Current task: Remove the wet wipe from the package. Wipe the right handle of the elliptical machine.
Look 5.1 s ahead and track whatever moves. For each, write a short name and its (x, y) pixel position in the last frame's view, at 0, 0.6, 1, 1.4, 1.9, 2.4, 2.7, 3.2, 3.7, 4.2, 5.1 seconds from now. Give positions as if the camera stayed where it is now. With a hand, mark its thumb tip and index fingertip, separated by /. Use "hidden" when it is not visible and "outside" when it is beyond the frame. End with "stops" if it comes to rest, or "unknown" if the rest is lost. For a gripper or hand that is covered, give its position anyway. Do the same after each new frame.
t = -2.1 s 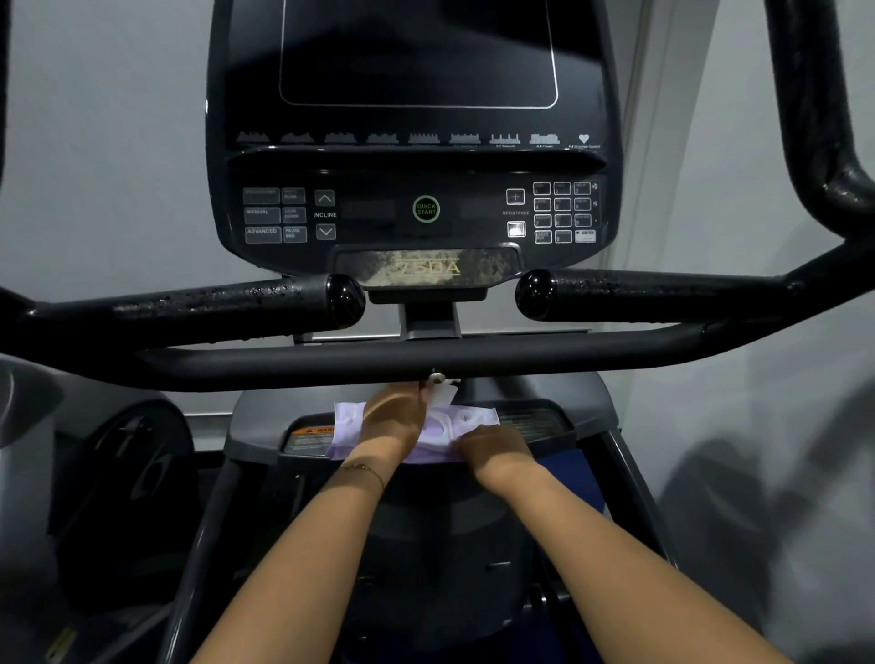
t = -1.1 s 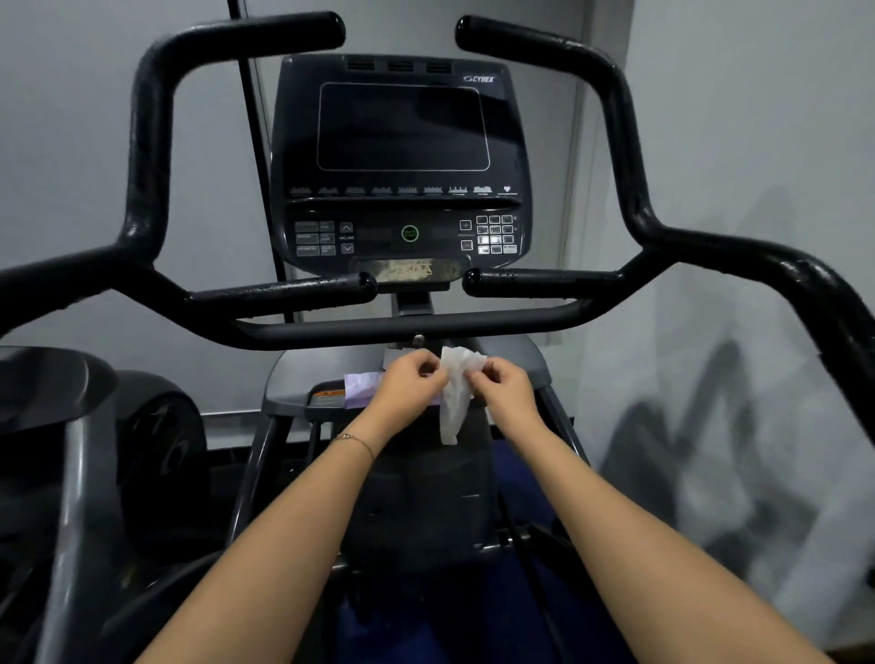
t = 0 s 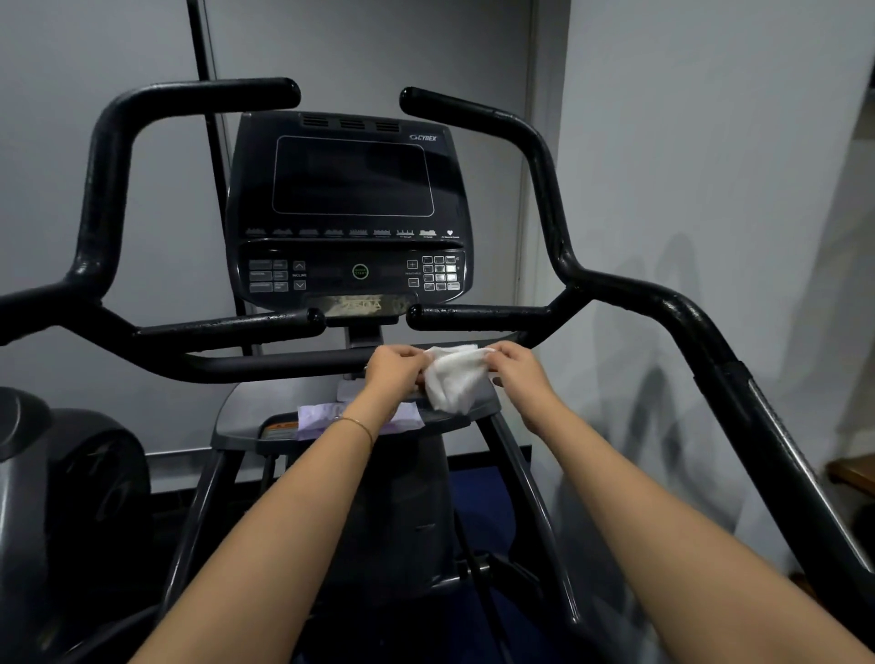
white wet wipe: (455, 376) (495, 342) (430, 309) (441, 311) (446, 308) (458, 314) (464, 312) (485, 308) (486, 310) (480, 313) (521, 309)
left hand: (427, 359)/(434, 362) (400, 314)/(407, 300) (415, 316)/(421, 303) (414, 319)/(416, 300) (414, 315)/(415, 298) (419, 307)/(422, 288) (424, 310)/(426, 295) (429, 306)/(427, 294) (424, 308)/(425, 300) (425, 304)/(428, 295) (423, 306)/(424, 304)
right hand: (488, 358)/(478, 360) (503, 341)/(503, 332) (449, 321)/(427, 291) (464, 322)/(439, 290) (462, 320)/(440, 287) (485, 333)/(453, 294) (485, 328)/(456, 293) (505, 326)/(482, 294) (502, 334)/(480, 298) (504, 332)/(473, 293) (544, 325)/(516, 304)

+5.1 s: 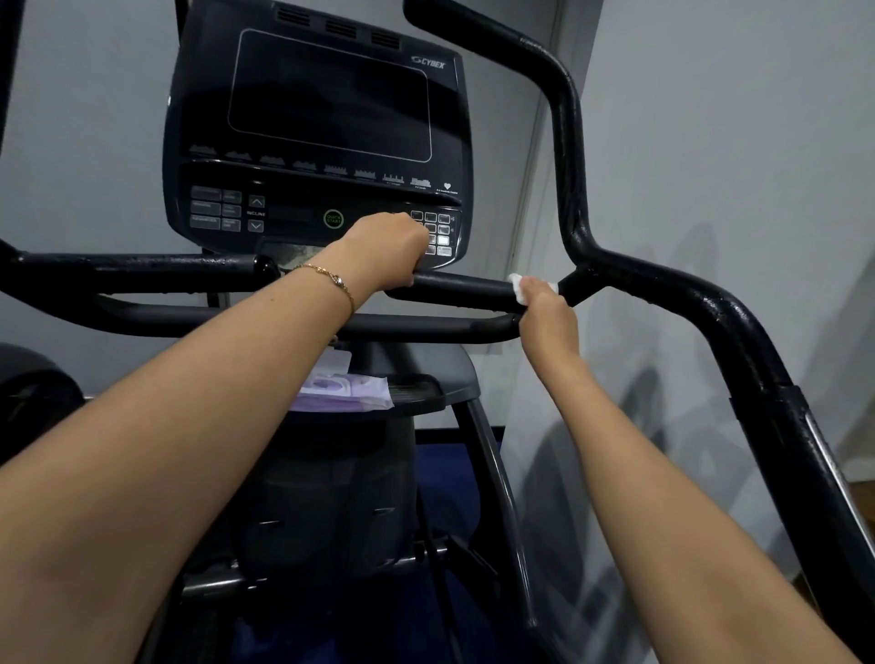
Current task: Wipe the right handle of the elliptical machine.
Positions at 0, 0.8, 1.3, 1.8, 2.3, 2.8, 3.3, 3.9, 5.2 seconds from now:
white wet wipe: (521, 288) (468, 318) (482, 318) (429, 316) (474, 313) (491, 280) (455, 276) (481, 278) (504, 280)
left hand: (404, 269)/(406, 267) (403, 274)/(412, 259) (403, 272)/(412, 257) (403, 273)/(411, 255) (403, 272)/(411, 255) (404, 271)/(412, 258) (394, 271)/(400, 271) (391, 274)/(399, 273) (425, 275)/(410, 261)
right hand: (545, 309)/(515, 280) (478, 325)/(479, 317) (482, 321)/(482, 320) (433, 321)/(434, 307) (480, 314)/(485, 293) (493, 289)/(491, 266) (475, 286)/(458, 274) (512, 292)/(482, 268) (523, 281)/(498, 280)

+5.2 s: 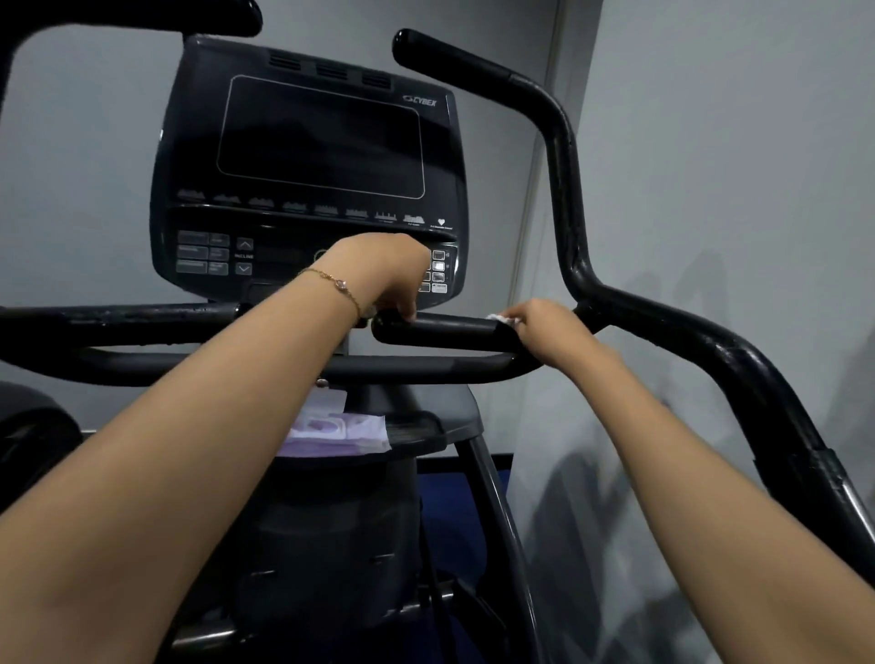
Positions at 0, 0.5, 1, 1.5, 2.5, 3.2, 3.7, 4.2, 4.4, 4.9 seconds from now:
white wet wipe: (502, 319) (487, 320) (454, 320) (499, 247) (445, 48) (494, 69) (506, 84) (535, 106) (547, 121) (532, 106)
left hand: (416, 320)/(399, 306) (424, 318)/(418, 305) (404, 324)/(416, 300) (425, 260)/(404, 274) (380, 56)/(407, 17) (387, 57)/(418, 10) (404, 82)/(415, 15) (424, 78)/(420, 16) (418, 40)/(424, 32) (418, 47)/(423, 27)
right hand: (521, 321)/(496, 318) (521, 326)/(487, 302) (478, 346)/(449, 304) (522, 234)/(508, 230) (459, 67)/(449, 20) (514, 89)/(500, 46) (505, 88)/(519, 58) (558, 116)/(550, 93) (563, 124)/(557, 120) (543, 105)/(541, 101)

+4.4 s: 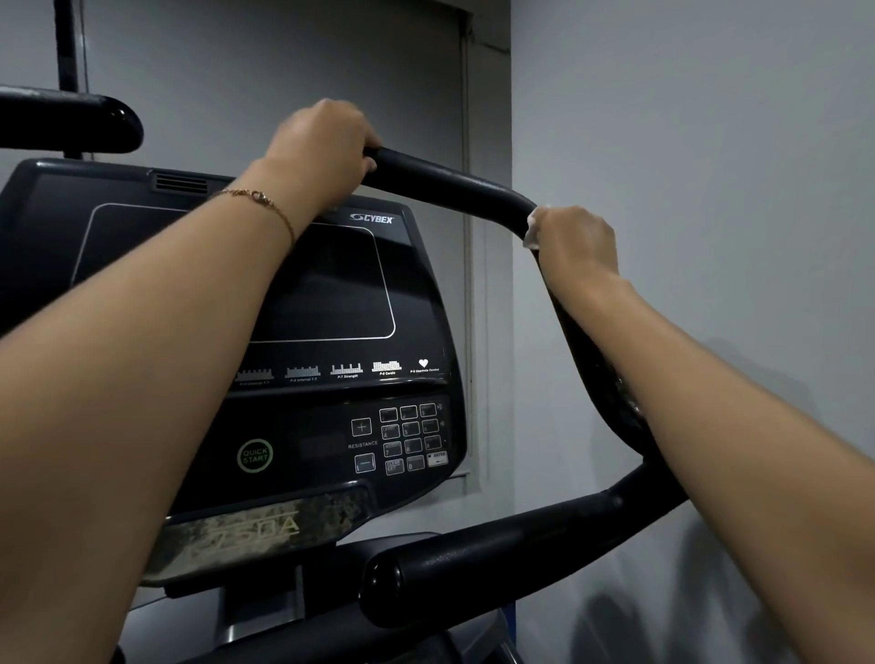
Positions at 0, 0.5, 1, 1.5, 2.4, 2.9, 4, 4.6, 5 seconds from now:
white wet wipe: (532, 230) (511, 215) (476, 243) (450, 213) (397, 203) (442, 183) (546, 259) hidden hidden
left hand: (370, 150)/(373, 142) (370, 159)/(371, 138) (357, 173)/(377, 125) (346, 170)/(382, 125) (376, 177)/(395, 124) (372, 177)/(395, 125) (426, 173)/(408, 146) unknown
right hand: (553, 232)/(541, 228) (526, 213)/(519, 209) (487, 238)/(486, 230) (447, 224)/(453, 218) (394, 206)/(393, 199) (461, 183)/(444, 203) (564, 268)/(535, 275) unknown

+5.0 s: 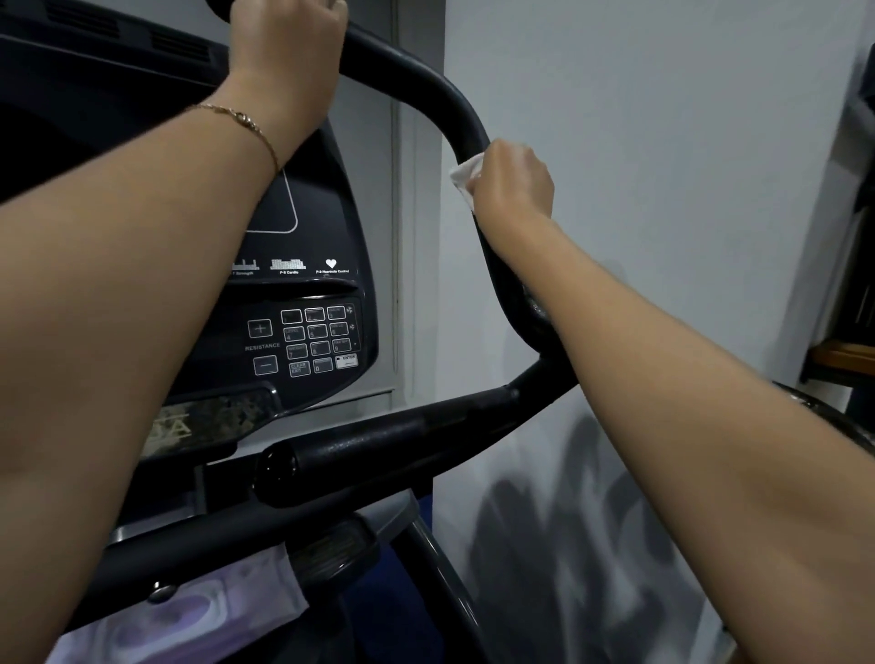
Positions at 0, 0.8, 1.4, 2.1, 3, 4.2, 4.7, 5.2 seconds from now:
white wet wipe: hidden (548, 298) (535, 345) (531, 310) (505, 291) (568, 322) (546, 342) (526, 360)

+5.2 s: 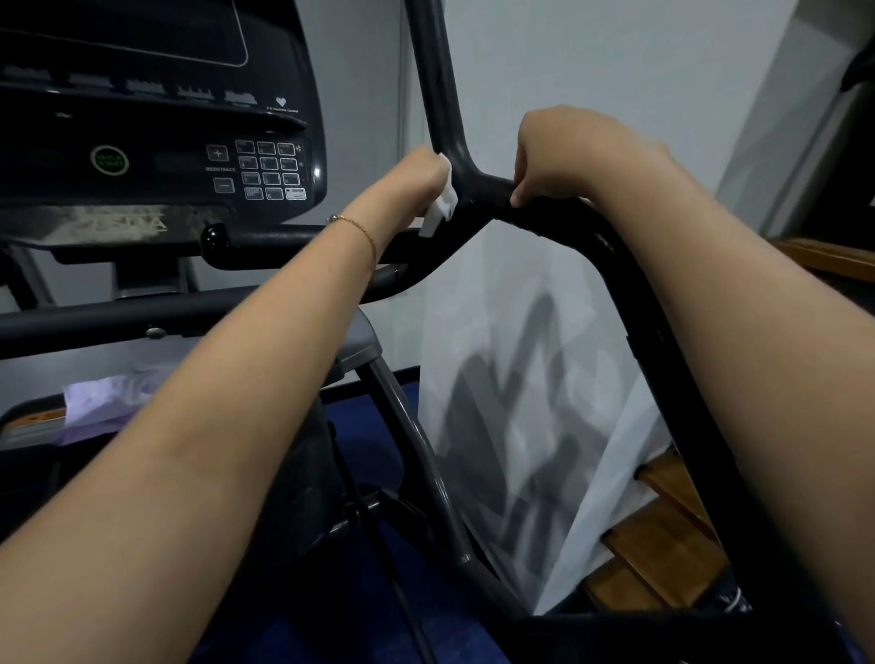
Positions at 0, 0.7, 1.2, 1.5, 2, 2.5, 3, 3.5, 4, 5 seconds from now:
white wet wipe: (442, 201) (465, 184) (460, 164) (509, 150) (528, 194) (525, 197) (573, 212) (562, 209) (499, 278) (521, 221)
left hand: (456, 191)/(449, 193) (474, 196)/(483, 174) (437, 165)/(461, 143) (448, 163)/(474, 144) (446, 208)/(488, 167) (451, 234)/(481, 171) (445, 236)/(495, 172) (445, 242)/(490, 175) (452, 242)/(478, 192) (423, 240)/(477, 188)
right hand: (518, 198)/(524, 183) (519, 200)/(527, 190) (472, 154)/(483, 87) (526, 122)/(515, 107) (525, 193)/(530, 201) (553, 192)/(549, 194) (611, 215)/(582, 207) (605, 217)/(572, 205) (537, 274)/(507, 268) (534, 248)/(519, 231)

